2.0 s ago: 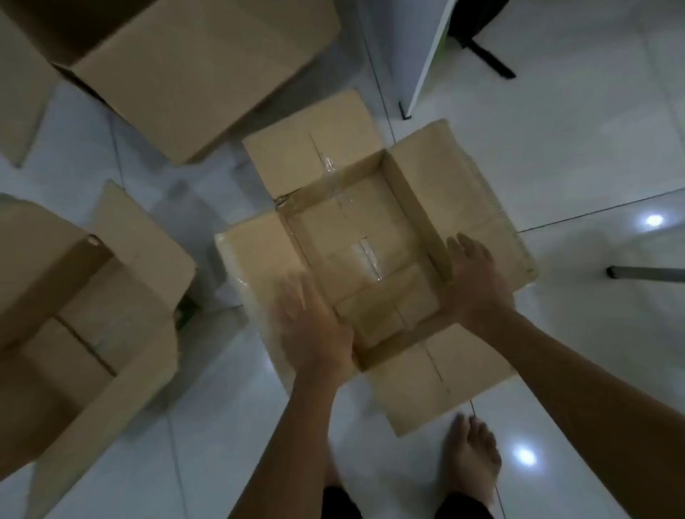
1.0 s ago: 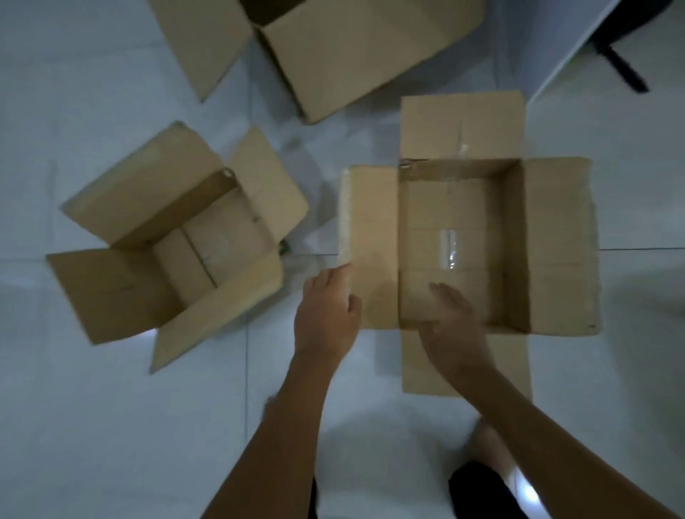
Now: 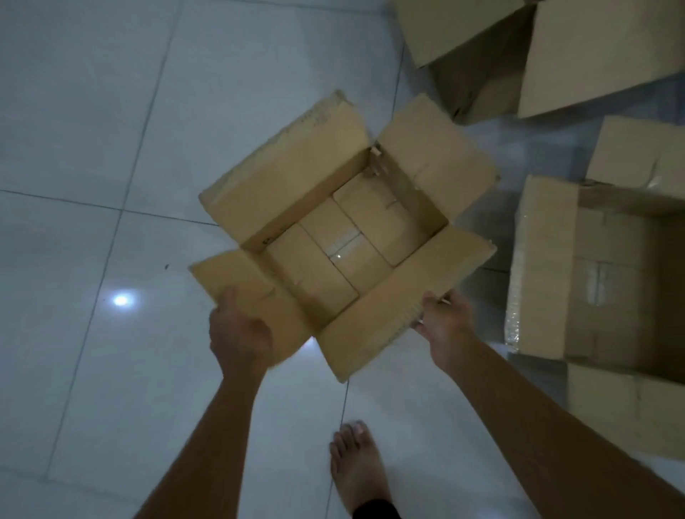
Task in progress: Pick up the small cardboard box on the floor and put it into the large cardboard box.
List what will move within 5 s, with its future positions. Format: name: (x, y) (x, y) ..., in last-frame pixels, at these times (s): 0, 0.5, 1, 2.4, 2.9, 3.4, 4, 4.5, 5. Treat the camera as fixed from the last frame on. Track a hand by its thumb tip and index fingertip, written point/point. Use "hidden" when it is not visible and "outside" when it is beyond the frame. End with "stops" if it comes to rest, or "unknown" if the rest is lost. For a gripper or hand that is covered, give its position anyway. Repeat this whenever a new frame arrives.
small cardboard box with taped flap: (619, 285) (619, 285) (619, 285) (619, 285) (619, 285) (619, 285) (619, 285) (620, 286) (645, 284)
small cardboard box with frayed flap: (342, 244) (385, 260) (418, 261) stops
large cardboard box: (535, 43) (535, 43) (535, 43) outside outside (526, 5) stops
left hand: (256, 322)/(232, 289) (399, 381)/(344, 366) (468, 377)/(402, 351) (576, 16)/outside (536, 9)/outside outside (641, 239)/(655, 226) (610, 200)/(582, 174) (682, 178)/(639, 162)
right hand: (426, 292)/(422, 283) (508, 289)/(496, 283) (567, 286)/(568, 269) outside (625, 35)/outside (642, 26)/outside (643, 318)/(647, 308) (635, 383)/(627, 432) (682, 400)/(684, 420)

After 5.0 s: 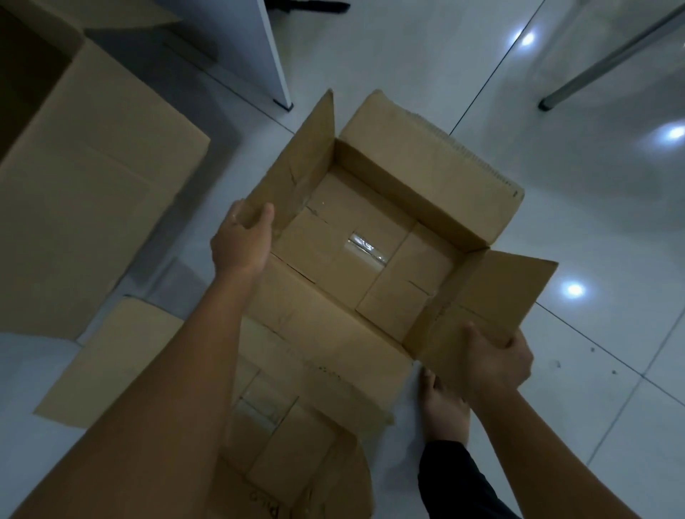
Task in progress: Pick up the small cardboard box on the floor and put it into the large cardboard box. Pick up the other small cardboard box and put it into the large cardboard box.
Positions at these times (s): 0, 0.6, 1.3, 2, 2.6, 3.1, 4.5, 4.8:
small cardboard box with taped flap: (369, 248) (402, 235) (59, 193) outside outside outside (37, 167) (37, 167)
left hand: (268, 203)/(243, 206) (260, 197)/(258, 164) unknown
right hand: (469, 320)/(489, 318) (571, 312)/(590, 265) unknown

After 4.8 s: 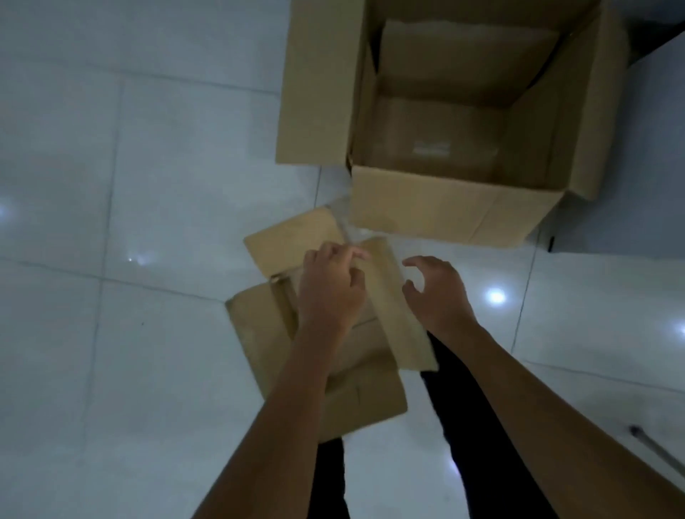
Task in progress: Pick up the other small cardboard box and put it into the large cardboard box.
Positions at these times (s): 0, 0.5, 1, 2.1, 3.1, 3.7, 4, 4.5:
small cardboard box with frayed flap: (342, 332) (340, 316) (340, 317) (397, 198) (464, 110) (467, 91) (438, 123) (429, 150)
left hand: (352, 271)/(363, 256) (273, 359)/(253, 336) (270, 348)/(267, 341) (301, 150)/(296, 142) outside outside outside (483, 18)/(503, 9)
right hand: (406, 281)/(403, 260) (373, 314)/(400, 293) (366, 320)/(370, 307) (603, 187)/(591, 201) (578, 125)/(582, 122) (508, 117)/(530, 107) (468, 150)/(483, 134) (447, 160)/(458, 164)

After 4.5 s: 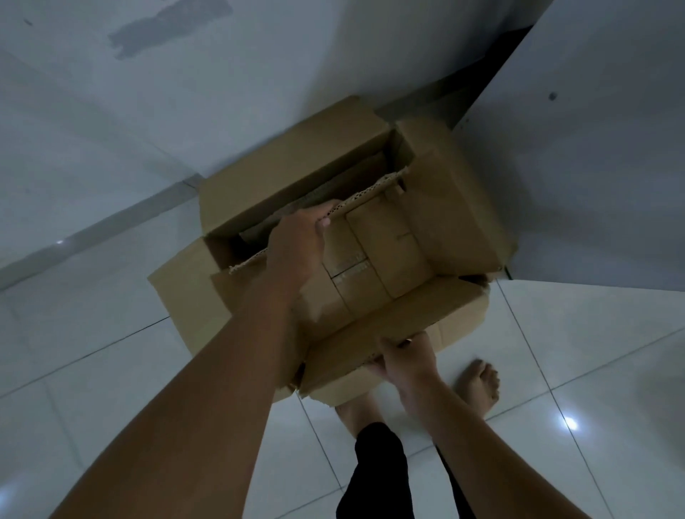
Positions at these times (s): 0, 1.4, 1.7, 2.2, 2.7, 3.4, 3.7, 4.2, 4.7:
small cardboard box with taped flap: (321, 195) (321, 195) (321, 195) (319, 204) (336, 213) (344, 224) (355, 233) (382, 198) (319, 218)
small cardboard box with frayed flap: (353, 273) (356, 268) (355, 272) (353, 276) (366, 293) (378, 308) (389, 319) (388, 292) (344, 285)
large cardboard box: (342, 246) (342, 246) (342, 246) (343, 259) (357, 277) (365, 288) (379, 299) (378, 282) (339, 276)
left hand: (323, 217)/(334, 196) (324, 223)/(338, 199) (307, 265)/(312, 231) (289, 364)/(270, 344) (269, 348)/(243, 324) (424, 376)/(414, 342) (460, 321)/(455, 285) (353, 204)/(350, 178) (231, 205)/(210, 209)
right hand: (378, 343)/(388, 330) (371, 312)/(379, 314) (409, 298)/(407, 292) (488, 283)/(494, 264) (501, 304)/(487, 315) (508, 310)/(519, 297) (547, 298)/(545, 306) (461, 236)/(457, 220) (396, 277)/(403, 226)

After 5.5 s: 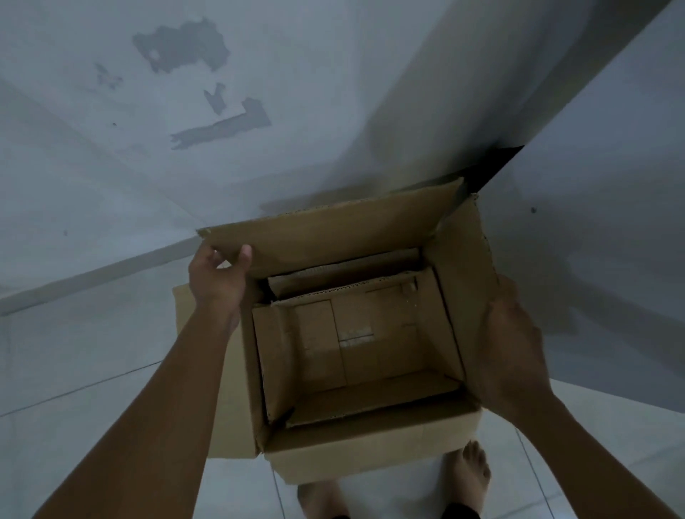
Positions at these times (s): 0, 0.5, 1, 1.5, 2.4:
small cardboard box with taped flap: (345, 273) (385, 219) (389, 220) (384, 225) hidden
small cardboard box with frayed flap: (356, 340) (398, 286) (399, 289) (398, 293) (403, 268)
large cardboard box: (356, 332) (399, 278) (402, 276) (397, 270) (402, 245)
left hand: (250, 245)/(237, 231) (299, 183)/(290, 182) (328, 287)/(312, 246) (360, 366)/(358, 362) (365, 329)/(364, 319)
right hand: (476, 327)/(492, 282) (536, 233)/(543, 207) (510, 320)/(483, 258) (462, 362)/(428, 335) (472, 323)/(435, 290)

